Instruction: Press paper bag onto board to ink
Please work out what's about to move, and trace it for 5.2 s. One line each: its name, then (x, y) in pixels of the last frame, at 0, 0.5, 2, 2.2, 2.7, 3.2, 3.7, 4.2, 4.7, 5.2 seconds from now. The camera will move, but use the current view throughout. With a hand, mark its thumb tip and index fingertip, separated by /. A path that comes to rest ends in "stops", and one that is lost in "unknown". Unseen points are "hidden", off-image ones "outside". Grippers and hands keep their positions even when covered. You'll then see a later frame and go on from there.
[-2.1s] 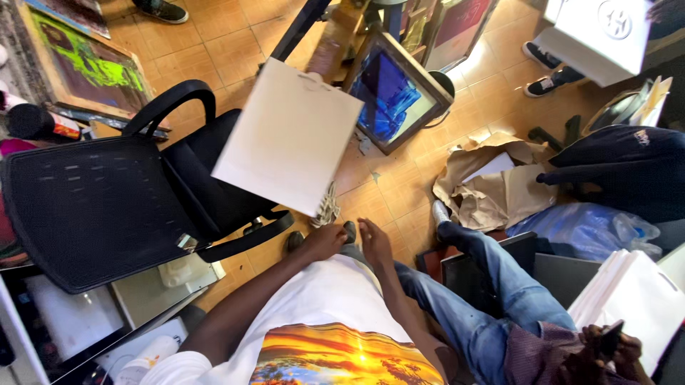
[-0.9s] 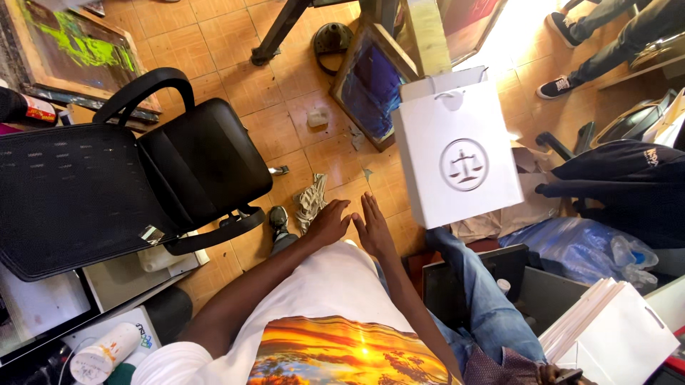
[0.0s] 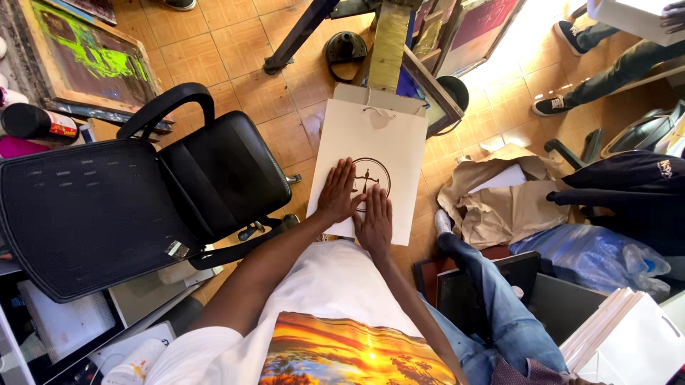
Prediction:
white paper bag with scales logo: (369, 166) (368, 162) (374, 180) (379, 178) (391, 165) (379, 170) (357, 171) (376, 167) (378, 171) (369, 177)
rotating screen-printing carousel: (396, 11) (395, 9) outside outside (395, 7) (392, 2) outside (396, 2) (396, 0) outside
left hand: (367, 195)/(355, 166) (368, 202)/(358, 175) (353, 206)/(333, 177) (364, 205)/(346, 175) (381, 191)/(368, 161) (366, 200)/(356, 174) (352, 205)/(343, 179) (372, 194)/(367, 165) (359, 202)/(349, 174) (350, 195)/(334, 168)
right hand: (352, 211)/(368, 189) (364, 201)/(386, 182) (334, 200)/(353, 173) (351, 197)/(374, 173) (371, 200)/(387, 179) (363, 184)/(381, 162) (344, 176)/(362, 151) (365, 193)/(380, 172) (342, 198)/(354, 171) (332, 209)/(327, 182)

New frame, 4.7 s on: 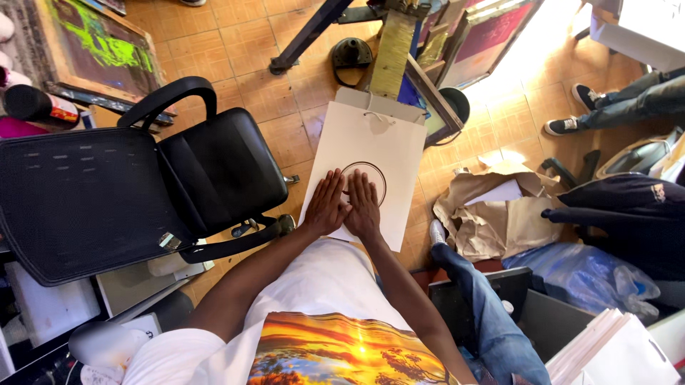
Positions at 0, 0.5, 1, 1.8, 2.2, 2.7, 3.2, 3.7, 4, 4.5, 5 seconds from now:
white paper bag with scales logo: (365, 171) (349, 179) (342, 187) (335, 199) (355, 188) (391, 183) (394, 172) (357, 162) (295, 140) (170, 59) (170, 59)
rotating screen-printing carousel: (402, 11) (401, 5) (400, 5) (399, 9) (402, 8) (409, 19) (407, 26) (397, 21) (396, 16) (409, 16) (409, 16)
left hand: (353, 206)/(345, 177) (344, 198)/(330, 171) (348, 205)/(335, 176) (346, 209)/(329, 179) (351, 204)/(337, 174) (373, 196)/(360, 165) (386, 202)/(377, 172) (361, 185)/(347, 158) (312, 154)/(288, 131) (313, 181)/(295, 155) (371, 210)/(374, 202)
right hand: (337, 200)/(350, 175) (325, 211)/(323, 184) (338, 203)/(347, 176) (330, 196)/(343, 168) (353, 197)/(374, 175) (370, 197)/(392, 179) (395, 218)/(416, 206) (398, 225)/(415, 214) (393, 227)/(406, 218) (381, 221)/(395, 211) (389, 200)/(399, 189)

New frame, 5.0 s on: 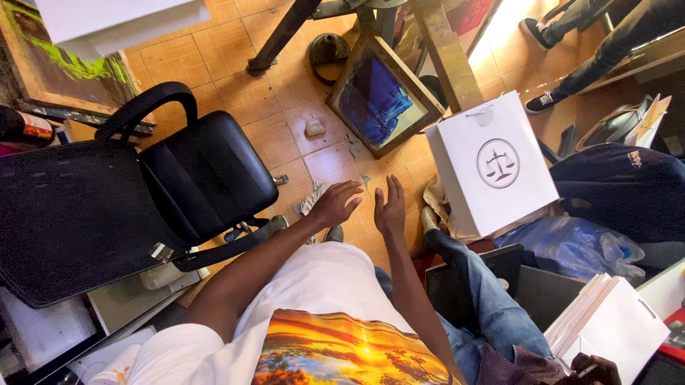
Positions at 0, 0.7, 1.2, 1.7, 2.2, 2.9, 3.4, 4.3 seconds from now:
white paper bag with scales logo: (493, 166) (380, 179) (349, 174) stops
rotating screen-printing carousel: (383, 5) (381, 20) (370, 15) (371, 14) (360, 19) (353, 21) (365, 19) outside
left hand: (362, 200)/(364, 192) (373, 189)/(370, 178) (360, 180)/(347, 156) (356, 190)/(341, 162) (338, 225)/(331, 192) (336, 209)/(325, 178) (362, 185)/(349, 156) (346, 209)/(331, 180)
right hand: (379, 189)/(388, 177) (367, 189)/(377, 166) (350, 199)/(368, 178) (350, 201)/(371, 186) (331, 184)/(353, 164) (322, 206)/(335, 184) (343, 205)/(363, 185) (331, 169)/(345, 148)

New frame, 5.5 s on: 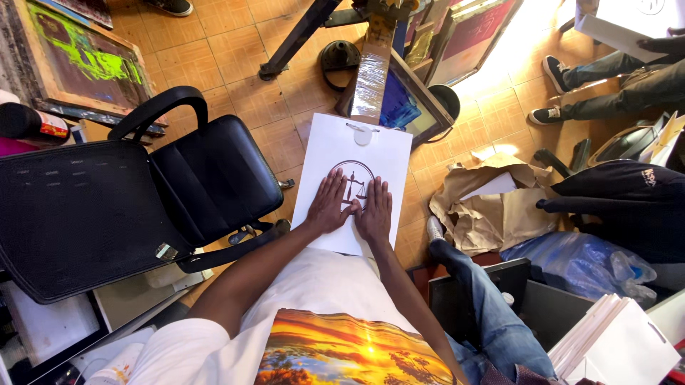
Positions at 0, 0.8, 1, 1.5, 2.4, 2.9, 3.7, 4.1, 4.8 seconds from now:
white paper bag with scales logo: (352, 185) (333, 188) (332, 191) (332, 183) (315, 188) (272, 167) (141, 57) (141, 57) hidden
white paper bag with scales logo: (632, 24) (632, 24) (632, 24) (632, 24) (632, 24) (632, 24) (632, 24) (632, 24) (412, 192)
rotating screen-printing carousel: (385, 11) (380, 8) (384, 4) (381, 8) (379, 8) (384, 8) (388, 9) (388, 9) (405, 18)
left hand: (358, 207)/(346, 178) (345, 210)/(328, 182) (344, 210)/(327, 181) (347, 206)/(329, 178) (348, 189)/(330, 163) (344, 182)/(327, 158) (359, 197)/(349, 174) (363, 203)/(356, 182) (386, 209)/(380, 184)
right hand: (354, 199)/(370, 181) (331, 185)/(347, 162) (333, 188)/(349, 166) (342, 202)/(357, 180) (337, 209)/(348, 188) (366, 200)/(371, 186) (363, 193)/(366, 183) (369, 197)/(371, 189) (396, 202)/(421, 190)

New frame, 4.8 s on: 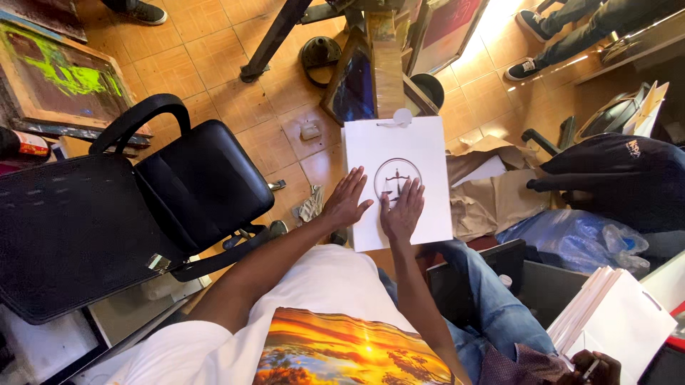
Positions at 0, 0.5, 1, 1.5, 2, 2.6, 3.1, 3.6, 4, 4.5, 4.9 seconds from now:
white paper bag with scales logo: (397, 182) (347, 176) (304, 197) (286, 201) (299, 187) (324, 169) (309, 165) (294, 189) (300, 191) (317, 172) (333, 164)
rotating screen-printing carousel: (377, 9) (363, 12) outside outside outside outside outside outside outside (358, 5) (359, 10)
left hand: (374, 201)/(367, 177) (355, 193)/(341, 168) (343, 207)/(328, 183) (331, 204)/(311, 182) (351, 196)/(335, 169) (360, 181)/(347, 154) (345, 197)/(330, 169) (343, 211)/(326, 182) (341, 210)/(323, 181) (350, 196)/(336, 167) (358, 180)/(347, 151)
right hand: (384, 194)/(408, 180) (353, 195)/(370, 178) (337, 181)/(355, 158) (312, 192)/(320, 164) (347, 194)/(365, 174) (359, 210)/(381, 192) (358, 204)/(378, 186) (333, 181)/(349, 158) (322, 187)/(329, 162) (345, 202)/(361, 182) (359, 205)/(376, 189)

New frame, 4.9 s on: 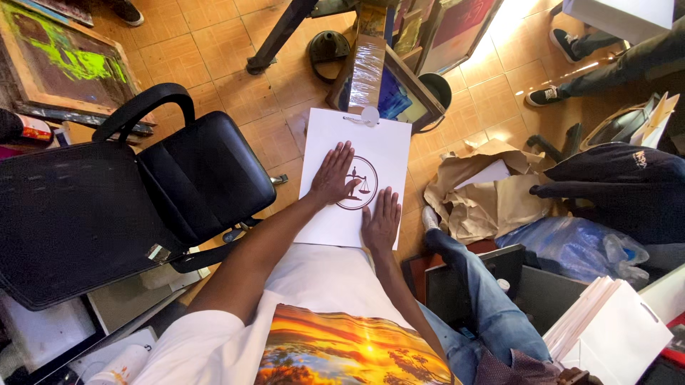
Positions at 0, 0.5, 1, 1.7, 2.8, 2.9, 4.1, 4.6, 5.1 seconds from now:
white paper bag with scales logo: (352, 179) (351, 178) (348, 177) (336, 179) (302, 169) (300, 169) (313, 171) (332, 174) (338, 178)
rotating screen-printing carousel: (372, 9) (373, 14) (371, 2) outside (356, 5) (360, 6) outside outside outside
left hand: (363, 181)/(353, 151) (369, 186)/(356, 155) (353, 208)/(338, 178) (333, 208)/(315, 181) (322, 172)/(305, 146) (320, 171)/(303, 147) (308, 177)/(290, 152) (325, 190)/(309, 164) (350, 182)/(340, 151)
right hand: (363, 206)/(381, 190) (363, 208)/(383, 192) (355, 190)/(372, 172) (318, 173)/(334, 149) (320, 211)/(338, 189) (320, 212)/(337, 190) (303, 177)/(318, 153) (314, 182)/(334, 160) (339, 196)/(361, 178)

